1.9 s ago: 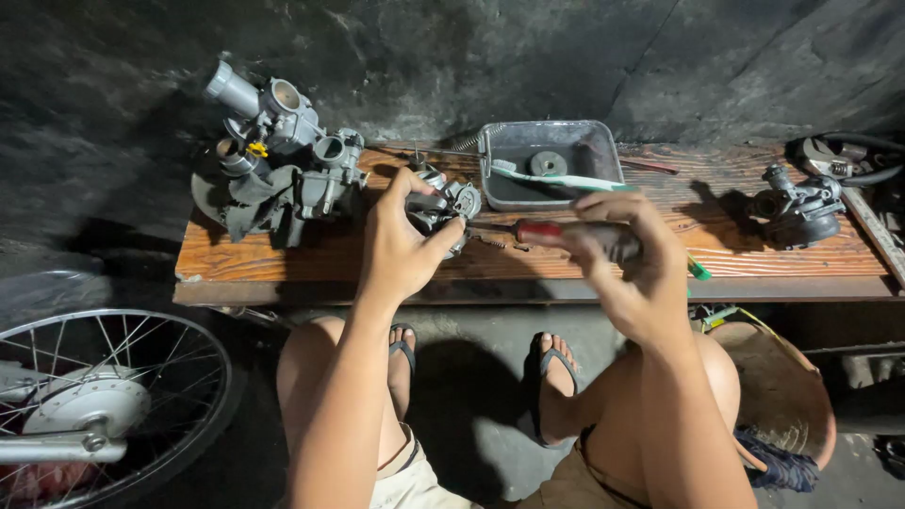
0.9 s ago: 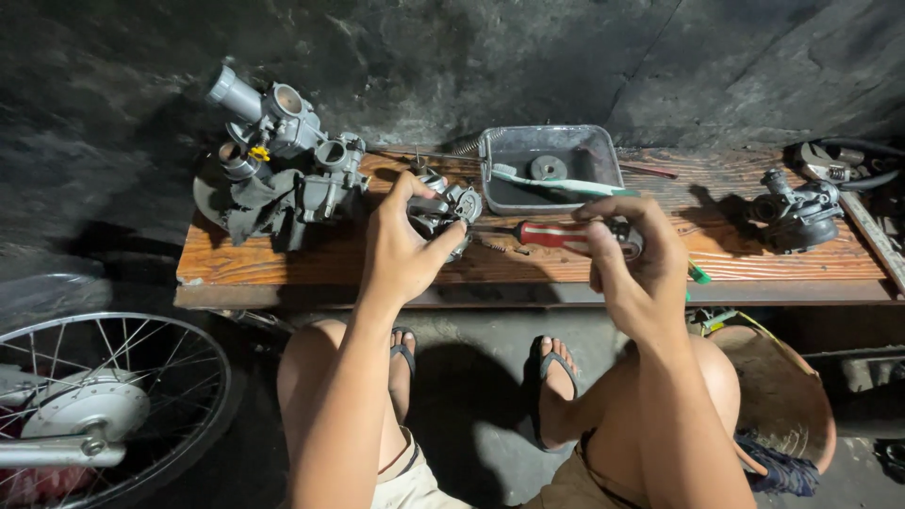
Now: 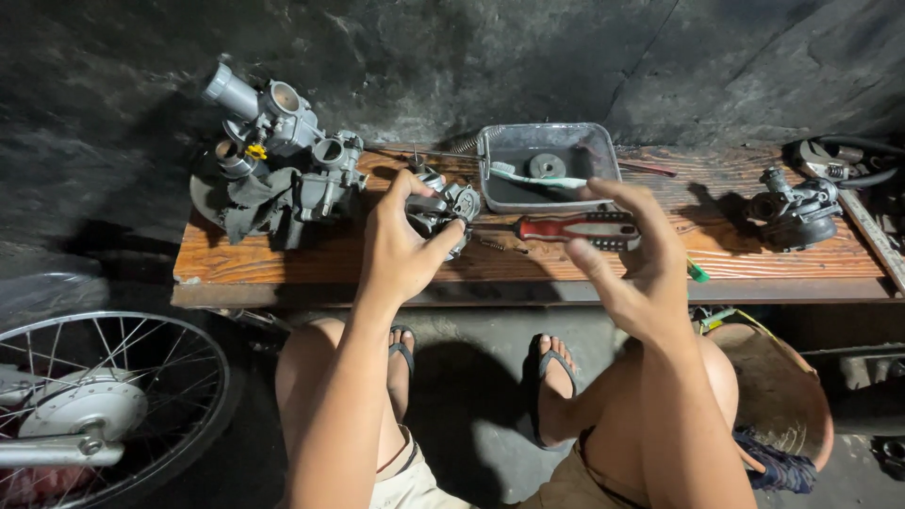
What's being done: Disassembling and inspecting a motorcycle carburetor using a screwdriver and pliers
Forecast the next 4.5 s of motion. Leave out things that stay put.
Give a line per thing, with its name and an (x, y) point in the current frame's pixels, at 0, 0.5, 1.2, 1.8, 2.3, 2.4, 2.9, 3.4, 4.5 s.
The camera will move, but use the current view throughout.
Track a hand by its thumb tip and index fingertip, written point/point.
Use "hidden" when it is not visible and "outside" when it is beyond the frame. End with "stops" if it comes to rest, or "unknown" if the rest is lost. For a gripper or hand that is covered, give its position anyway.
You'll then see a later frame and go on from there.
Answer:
right hand: (569, 241)/(594, 182) (568, 246)/(602, 181) (602, 215)/(606, 194) (561, 248)/(564, 223) (488, 234)/(485, 232) (476, 234)/(478, 232) (467, 228)/(469, 226) stops

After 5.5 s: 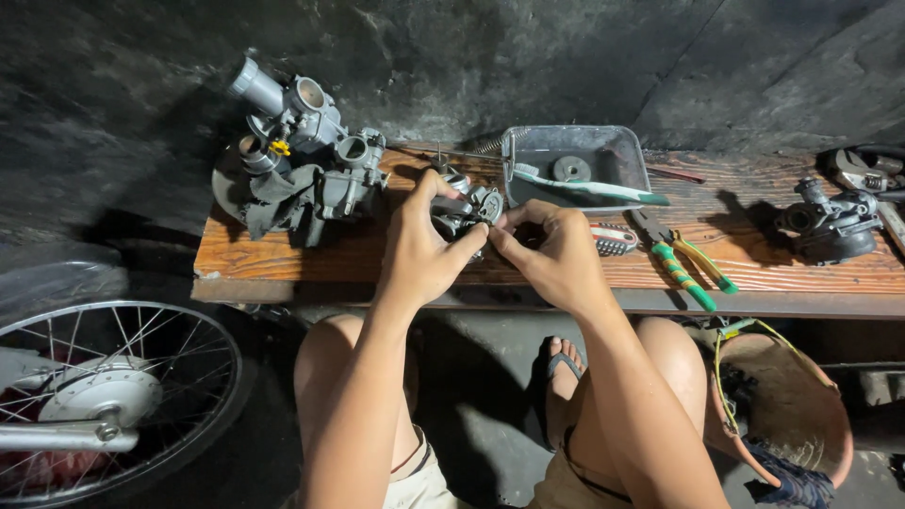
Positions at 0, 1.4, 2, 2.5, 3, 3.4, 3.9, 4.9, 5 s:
right hand: (492, 231)/(493, 225) (495, 230)/(496, 223) (496, 231)/(496, 226) (495, 233)/(494, 230) (495, 227)/(496, 229) (494, 231)/(496, 225) (495, 229)/(497, 227) (521, 242)/(519, 231) (520, 246)/(521, 234)

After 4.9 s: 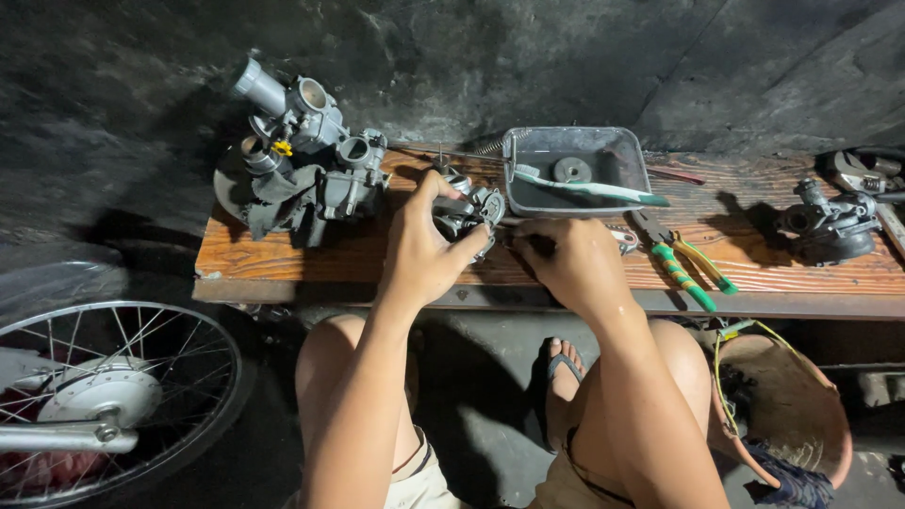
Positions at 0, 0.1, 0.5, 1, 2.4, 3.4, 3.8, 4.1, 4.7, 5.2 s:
grey carburetor with cream float: (468, 216) (467, 216) (467, 216) (469, 217) (469, 219) (469, 219) (458, 226) (437, 214) (448, 214) (502, 245)
small silver carburetor fitting: hidden hidden hidden hidden (492, 236) (551, 219) (507, 219) hidden hidden hidden
left hand: (478, 231)/(454, 203) (478, 231)/(452, 204) (478, 230)/(453, 202) (482, 229)/(456, 201) (460, 222)/(458, 201) (458, 227)/(450, 206) (439, 231)/(423, 214) (414, 222)/(391, 214) (438, 222)/(410, 222) (507, 275)/(482, 275)
right hand: (521, 242)/(520, 232) (520, 247)/(521, 234) (508, 241)/(505, 226) (487, 241)/(485, 232) (489, 245)/(496, 234) (558, 230)/(560, 218) (516, 234)/(523, 220) (490, 226)/(496, 218) (512, 206)/(514, 188) (516, 225)/(506, 223)

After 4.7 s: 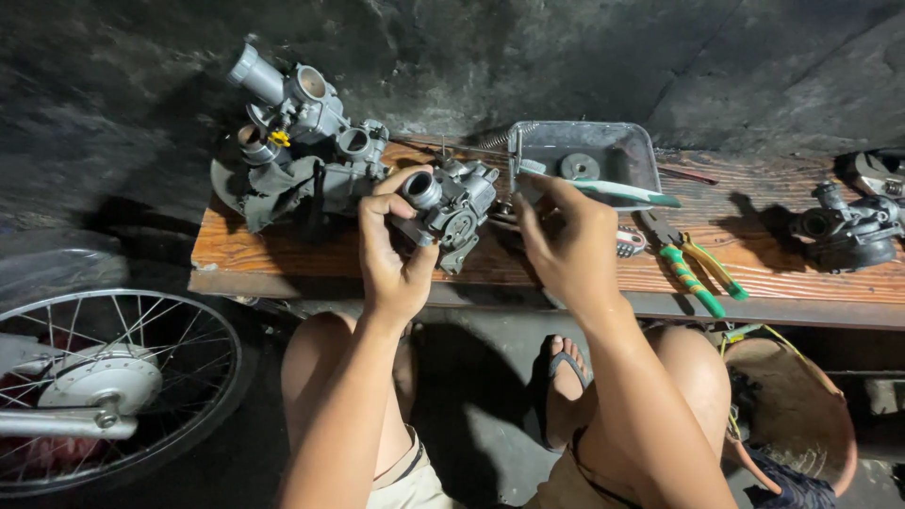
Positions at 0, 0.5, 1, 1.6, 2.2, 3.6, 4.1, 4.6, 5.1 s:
grey carburetor with cream float: (448, 212) (505, 245) (513, 224) (481, 228) (462, 220) (462, 215) (483, 223) (483, 224) (494, 231)
screwdriver with stars-and-stripes handle: (624, 242) (624, 242) (624, 242) (624, 242) (591, 236) (634, 229) (605, 244) (607, 245) (609, 260)
left hand: (438, 220)/(409, 219) (508, 277)/(483, 276) (516, 287)/(453, 170) (508, 282)/(402, 159) (491, 253)/(393, 164) (492, 248)/(427, 165) (499, 252)/(469, 182) (500, 252)/(473, 182) (523, 249)/(486, 190)
right hand: (516, 204)/(518, 185) (520, 224)/(510, 221) (554, 204)/(548, 178) (519, 237)/(529, 193) (614, 236)/(618, 226) (661, 215)/(658, 206) (638, 227)/(639, 215) (631, 234)/(638, 219) (638, 256)/(658, 231)

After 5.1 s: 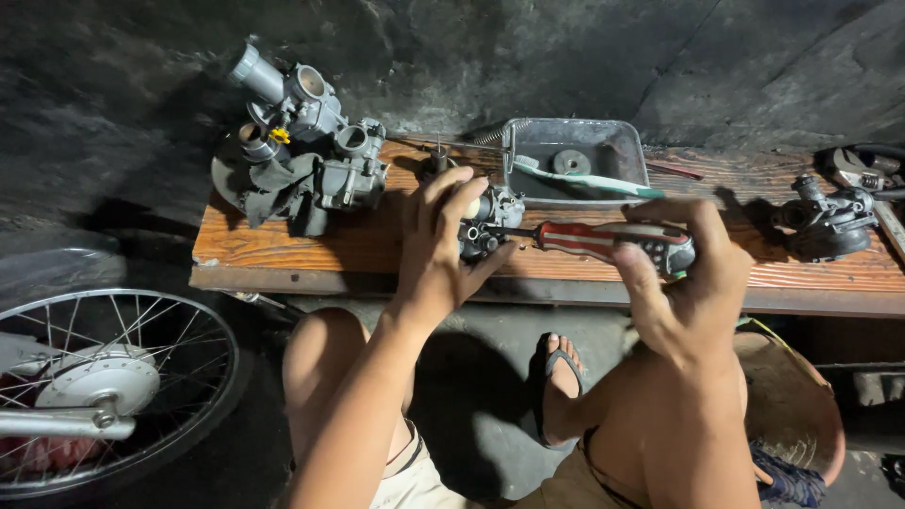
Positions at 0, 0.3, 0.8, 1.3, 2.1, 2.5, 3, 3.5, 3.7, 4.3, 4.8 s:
screwdriver with stars-and-stripes handle: (594, 242) (592, 245) (604, 252) (590, 265) (594, 254) (574, 260) (576, 250) (581, 248) (584, 248) stops
left hand: (515, 240)/(479, 182) (516, 241)/(486, 188) (524, 242)/(493, 192) (507, 240)/(488, 189) (499, 241)/(484, 195) (487, 234)/(462, 191) (491, 233)/(466, 188) (491, 226)/(467, 184) (492, 227)/(468, 184) stops
right hand: (622, 241)/(641, 219) (607, 253)/(628, 233) (623, 239)/(632, 249) (603, 304)/(601, 276) (605, 268)/(654, 229) (602, 293)/(615, 244) (614, 258)/(617, 227) (598, 272)/(629, 219) (618, 252)/(625, 227) (615, 256)/(629, 223) (592, 266)/(638, 213)

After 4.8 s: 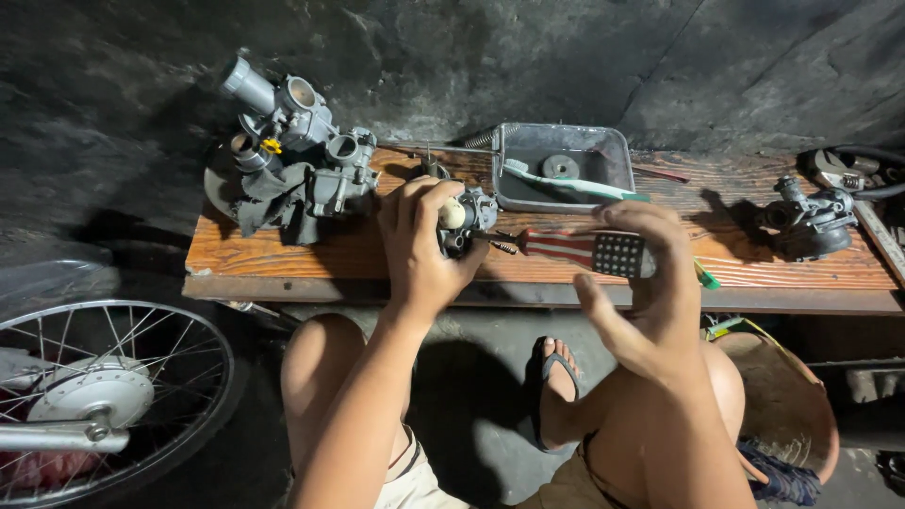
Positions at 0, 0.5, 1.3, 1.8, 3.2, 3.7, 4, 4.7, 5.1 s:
screwdriver with stars-and-stripes handle: (571, 249) (572, 248) (572, 247) (575, 245) (584, 299) (504, 308) (511, 307) (583, 310) (604, 264)
right hand: (576, 269)/(618, 216) (604, 266)/(624, 216) (601, 258)/(623, 217) (593, 257)/(614, 215) (589, 220)/(589, 221) (471, 241)/(473, 235) (479, 243)/(482, 240) (550, 234)/(553, 231) (614, 220)/(631, 219)

